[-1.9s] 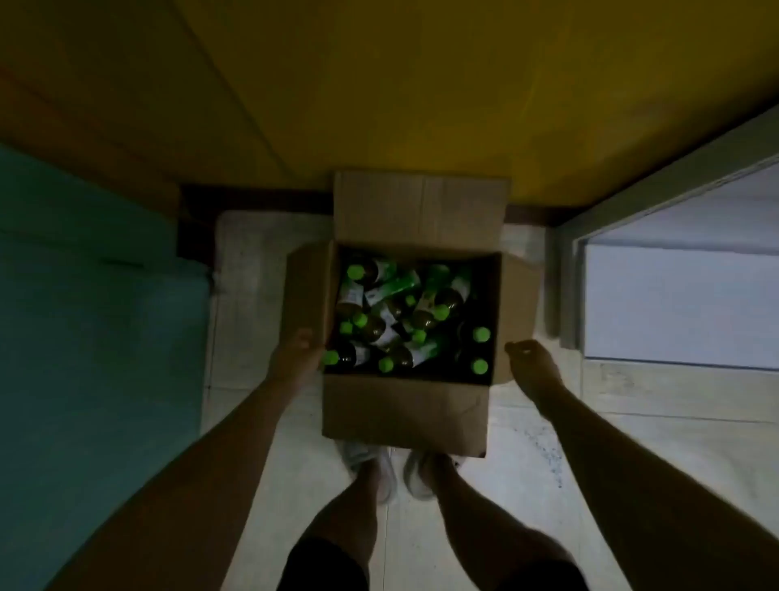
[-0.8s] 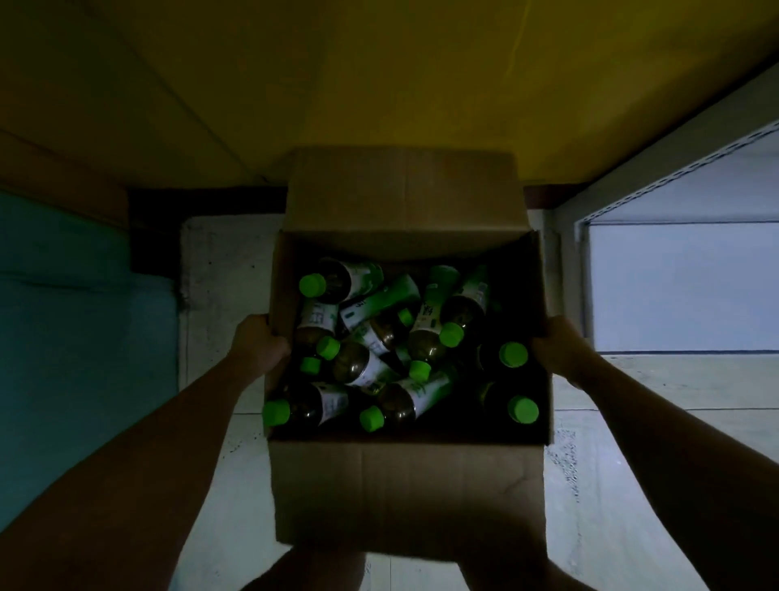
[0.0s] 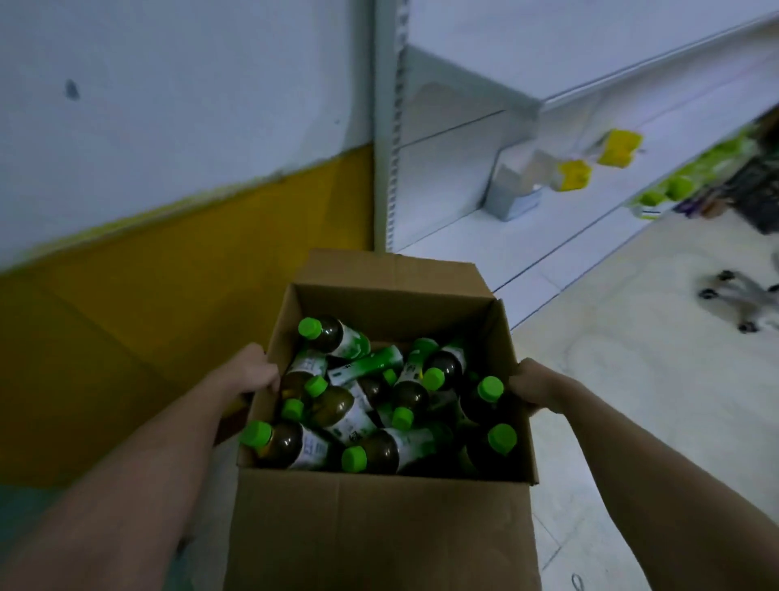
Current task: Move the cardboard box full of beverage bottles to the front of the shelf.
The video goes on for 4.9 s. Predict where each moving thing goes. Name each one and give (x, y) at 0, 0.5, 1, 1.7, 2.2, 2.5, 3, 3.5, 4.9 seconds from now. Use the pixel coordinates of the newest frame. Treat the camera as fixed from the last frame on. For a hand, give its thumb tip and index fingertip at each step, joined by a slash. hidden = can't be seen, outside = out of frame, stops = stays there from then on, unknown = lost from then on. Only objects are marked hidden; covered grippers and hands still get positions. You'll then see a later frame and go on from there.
open cardboard box: (389, 388) (625, 399) outside outside outside outside outside outside (725, 225)
green tea bottle: (338, 339) (577, 346) (756, 284) outside outside outside outside outside (710, 222)
green tea bottle: (447, 364) (688, 390) outside outside outside outside outside outside (729, 211)
green tea bottle: (342, 413) (563, 408) (717, 337) outside outside outside outside outside (723, 235)
green tea bottle: (478, 402) (729, 439) outside outside outside outside outside outside (746, 213)
green tea bottle: (399, 448) (620, 462) (757, 388) outside outside outside outside outside (739, 234)
green tea bottle: (488, 450) (729, 493) outside outside outside outside outside outside (753, 223)
green tea bottle: (290, 445) (522, 427) (676, 334) outside outside outside outside outside (728, 246)
green tea bottle: (414, 383) (640, 397) outside outside outside outside outside outside (715, 225)
left hand: (277, 391)/(269, 388) (503, 368)/(501, 366) (666, 294)/(665, 290) outside outside outside outside outside (714, 234)/(716, 234)
right hand: (514, 390)/(510, 395) (775, 435)/(753, 435) outside outside outside outside outside outside (734, 213)/(736, 215)

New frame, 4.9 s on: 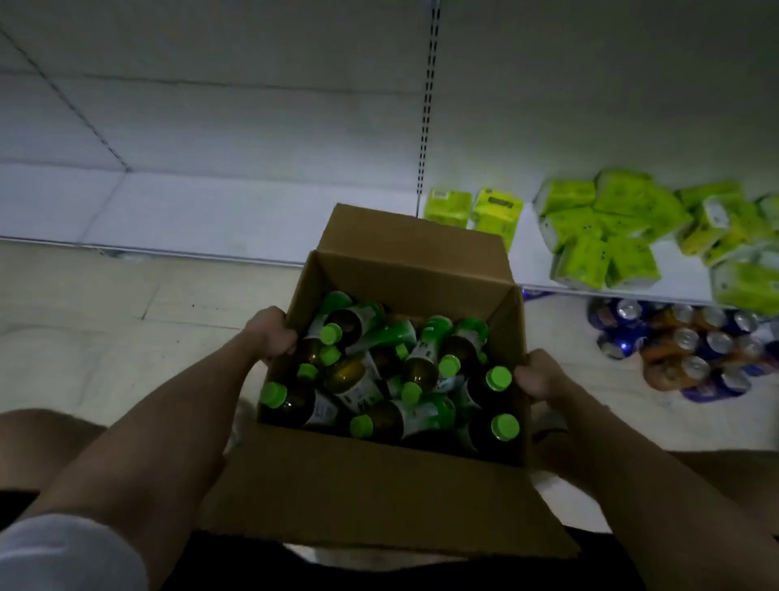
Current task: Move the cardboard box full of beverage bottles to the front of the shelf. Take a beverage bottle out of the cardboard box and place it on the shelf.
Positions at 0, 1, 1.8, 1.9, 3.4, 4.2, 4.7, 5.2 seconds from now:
open cardboard box: (399, 366) (410, 332) (412, 324) stops
green tea bottle: (353, 323) (371, 300) (379, 304) (379, 301) (348, 106) outside outside outside
green tea bottle: (463, 345) (453, 310) (460, 319) (460, 319) (459, 136) outside outside outside
green tea bottle: (355, 381) (377, 349) (384, 354) (384, 354) hidden hidden hidden hidden
green tea bottle: (487, 389) (475, 339) (481, 351) (481, 351) (481, 351) hidden hidden hidden
green tea bottle: (405, 418) (412, 367) (420, 374) stops
green tea bottle: (491, 433) (476, 369) (485, 381) stops
green tea bottle: (304, 406) (348, 362) (357, 358) stops
green tea bottle: (425, 357) (429, 321) (435, 328) stops
left hand: (290, 346)/(291, 351) (329, 310)/(326, 300) (385, 320)/(366, 300) (386, 314)/(366, 294) outside outside outside outside
right hand: (516, 373)/(515, 382) (491, 276)/(496, 289) (464, 323)/(443, 312) (465, 327)/(443, 315) (517, 46)/(446, 80) outside outside outside

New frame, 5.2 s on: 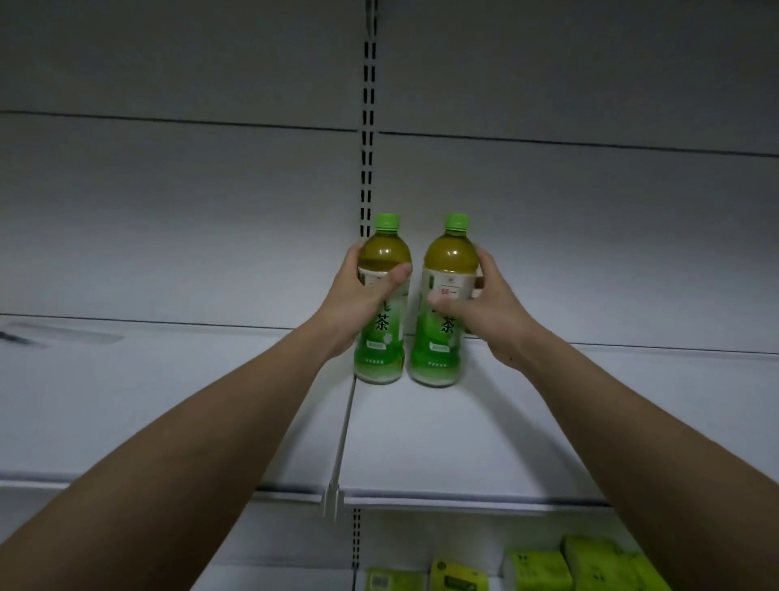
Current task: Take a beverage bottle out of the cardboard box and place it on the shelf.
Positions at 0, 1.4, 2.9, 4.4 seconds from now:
green tea bottle: (383, 305) (406, 285) stops
green tea bottle: (444, 305) (473, 281) stops
left hand: (411, 268)/(385, 244) (375, 340)/(354, 310) outside outside
right hand: (427, 299)/(458, 246) (461, 322)/(464, 314) outside outside

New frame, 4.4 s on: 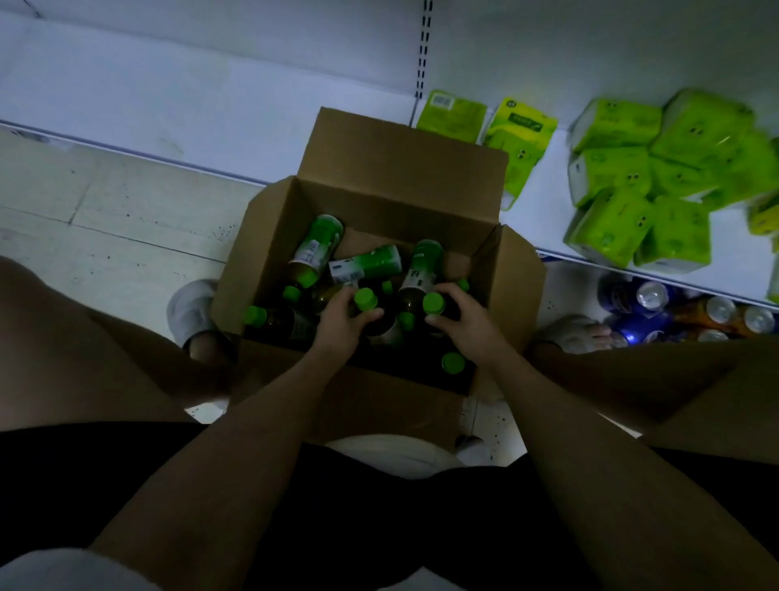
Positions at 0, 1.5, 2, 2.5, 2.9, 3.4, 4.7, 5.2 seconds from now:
green tea bottle: (377, 320) hidden hidden hidden hidden hidden outside outside
green tea bottle: (436, 322) hidden hidden hidden hidden hidden outside outside

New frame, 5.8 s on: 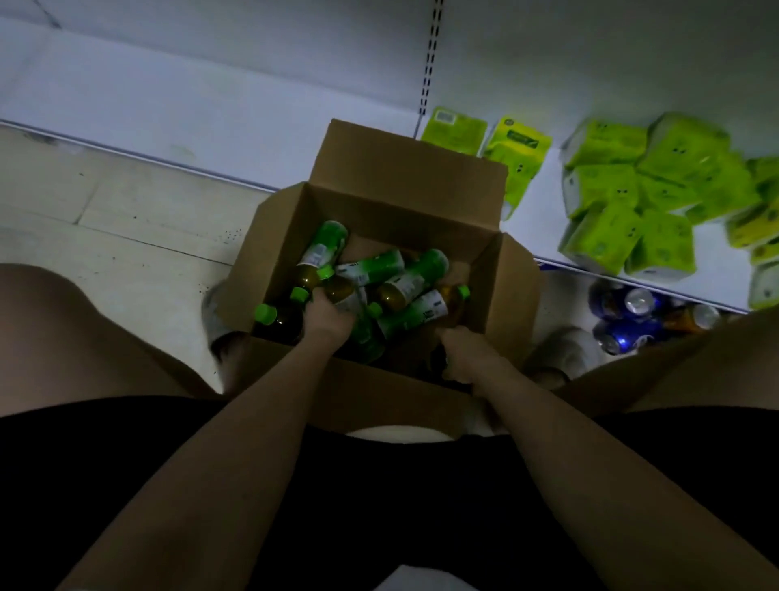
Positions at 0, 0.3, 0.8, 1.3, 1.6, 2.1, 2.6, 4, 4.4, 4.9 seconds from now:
green tea bottle: (348, 305) (347, 302) (352, 297) (353, 306) (358, 294) (388, 174) outside outside outside outside
green tea bottle: (448, 359) (433, 331) (423, 314) (430, 314) (441, 303) (516, 225) hidden hidden hidden hidden
left hand: (355, 309)/(332, 291) (354, 298)/(325, 276) (361, 289)/(335, 278) (370, 310)/(337, 286) (371, 283)/(339, 264) (403, 104)/(400, 119) unknown
right hand: (444, 371)/(437, 344) (416, 332)/(424, 313) (401, 301)/(412, 288) (416, 326)/(439, 295) (429, 293)/(445, 266) (540, 141)/(482, 168) unknown

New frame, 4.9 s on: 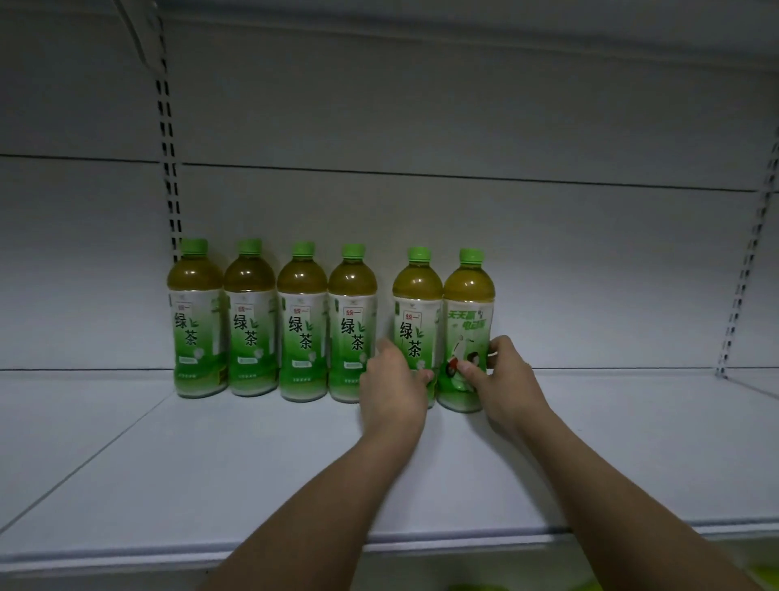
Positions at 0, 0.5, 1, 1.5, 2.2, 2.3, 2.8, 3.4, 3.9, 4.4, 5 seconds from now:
green tea bottle: (303, 324) (303, 324) (307, 326) (317, 320) (330, 328) (330, 328) (330, 328) hidden hidden hidden hidden
green tea bottle: (353, 324) (353, 324) (357, 327) (374, 327) (374, 327) (374, 327) (374, 327) hidden hidden hidden hidden
left hand: (426, 368)/(399, 356) (429, 366)/(405, 349) (303, 376)/(274, 331) (313, 365)/(284, 316) (297, 389)/(284, 368) (270, 404)/(256, 383) outside outside outside outside outside
right hand: (457, 359)/(476, 354) (453, 356)/(476, 348) (341, 376)/(365, 349) (454, 303)/(508, 287) (414, 350)/(446, 338) (388, 355)/(397, 364) outside outside outside outside outside

